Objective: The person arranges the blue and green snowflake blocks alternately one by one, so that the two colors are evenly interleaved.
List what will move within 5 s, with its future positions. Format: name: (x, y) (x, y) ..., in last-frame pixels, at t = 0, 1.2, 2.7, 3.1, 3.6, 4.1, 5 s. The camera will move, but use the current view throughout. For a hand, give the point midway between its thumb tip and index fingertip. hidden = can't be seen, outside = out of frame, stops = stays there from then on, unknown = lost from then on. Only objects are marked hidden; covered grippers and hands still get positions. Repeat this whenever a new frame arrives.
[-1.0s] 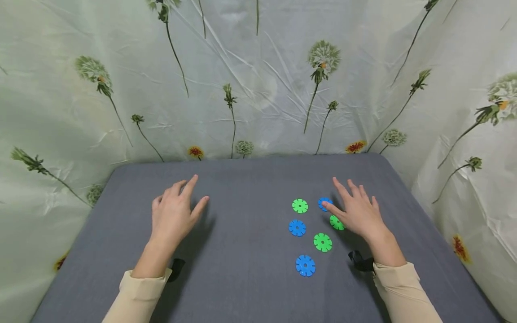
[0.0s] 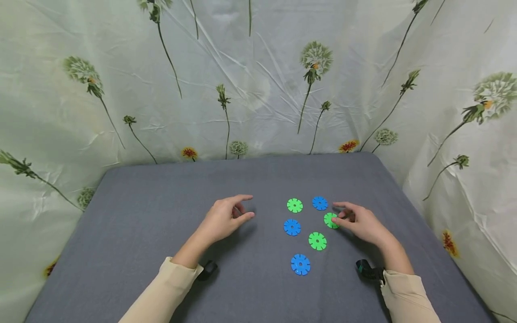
left hand: (251, 207) (291, 222) (297, 228) (294, 230) stops

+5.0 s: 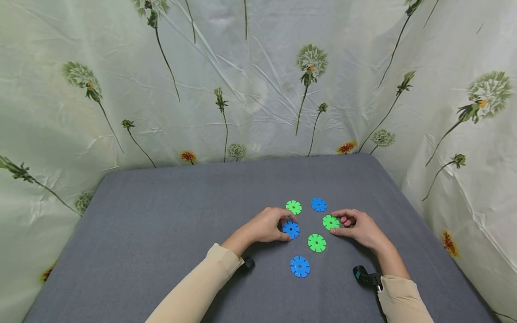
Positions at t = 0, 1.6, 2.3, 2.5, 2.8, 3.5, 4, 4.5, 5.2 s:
blue snowflake block: (291, 230) (231, 200) (200, 200) (197, 202) stops
left hand: (292, 234) (232, 203) (200, 202) (199, 204) stops

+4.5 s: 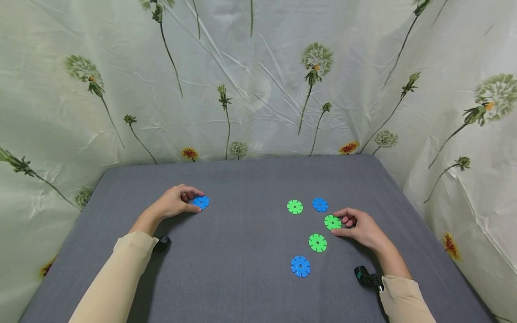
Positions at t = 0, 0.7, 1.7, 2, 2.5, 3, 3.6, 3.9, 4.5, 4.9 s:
green snowflake block: (333, 223) (333, 223) (334, 223) (335, 223) (334, 218) (323, 208) (286, 199) (264, 199) (234, 198) (225, 199)
right hand: (331, 226) (331, 227) (329, 225) (330, 225) (329, 221) (318, 210) (281, 202) (258, 203) (228, 202) (218, 201)

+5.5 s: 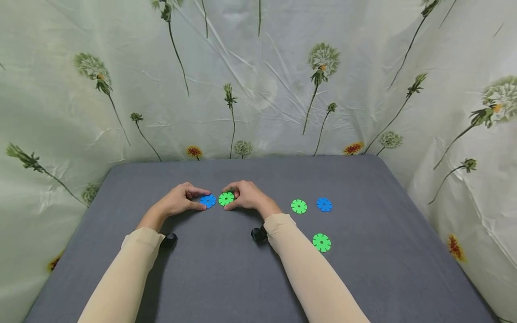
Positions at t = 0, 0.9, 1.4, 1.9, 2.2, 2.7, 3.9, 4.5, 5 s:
left hand: (205, 201) (205, 201) (206, 201) (206, 201) (207, 201) (217, 199) (223, 201) stops
right hand: (219, 201) (222, 201) (222, 201) (222, 201) (223, 200) (241, 191) (294, 251) (298, 266) (298, 269)

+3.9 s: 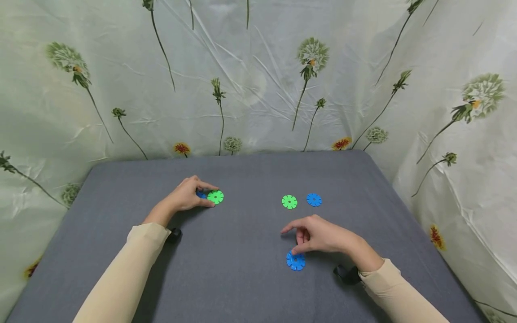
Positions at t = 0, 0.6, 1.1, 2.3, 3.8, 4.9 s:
blue snowflake block: (296, 260) (296, 260) (296, 260) (295, 257) (296, 260) (287, 241)
right hand: (285, 247) (289, 261) (290, 264) (291, 263) (291, 269) (281, 247)

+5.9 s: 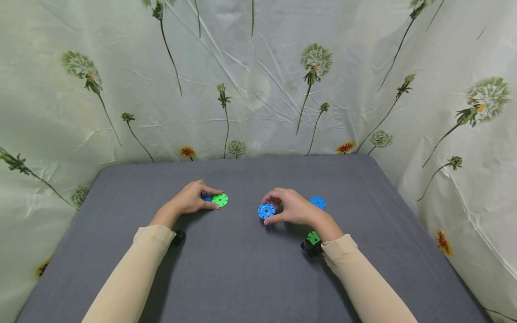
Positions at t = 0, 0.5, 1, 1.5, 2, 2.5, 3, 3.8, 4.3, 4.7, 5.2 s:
blue snowflake block: (267, 211) (254, 204) (242, 201) (239, 199) stops
right hand: (260, 216) (247, 208) (235, 205) (232, 202) (231, 202) (231, 202) (231, 201) (231, 201) (235, 199) (249, 194) (284, 196)

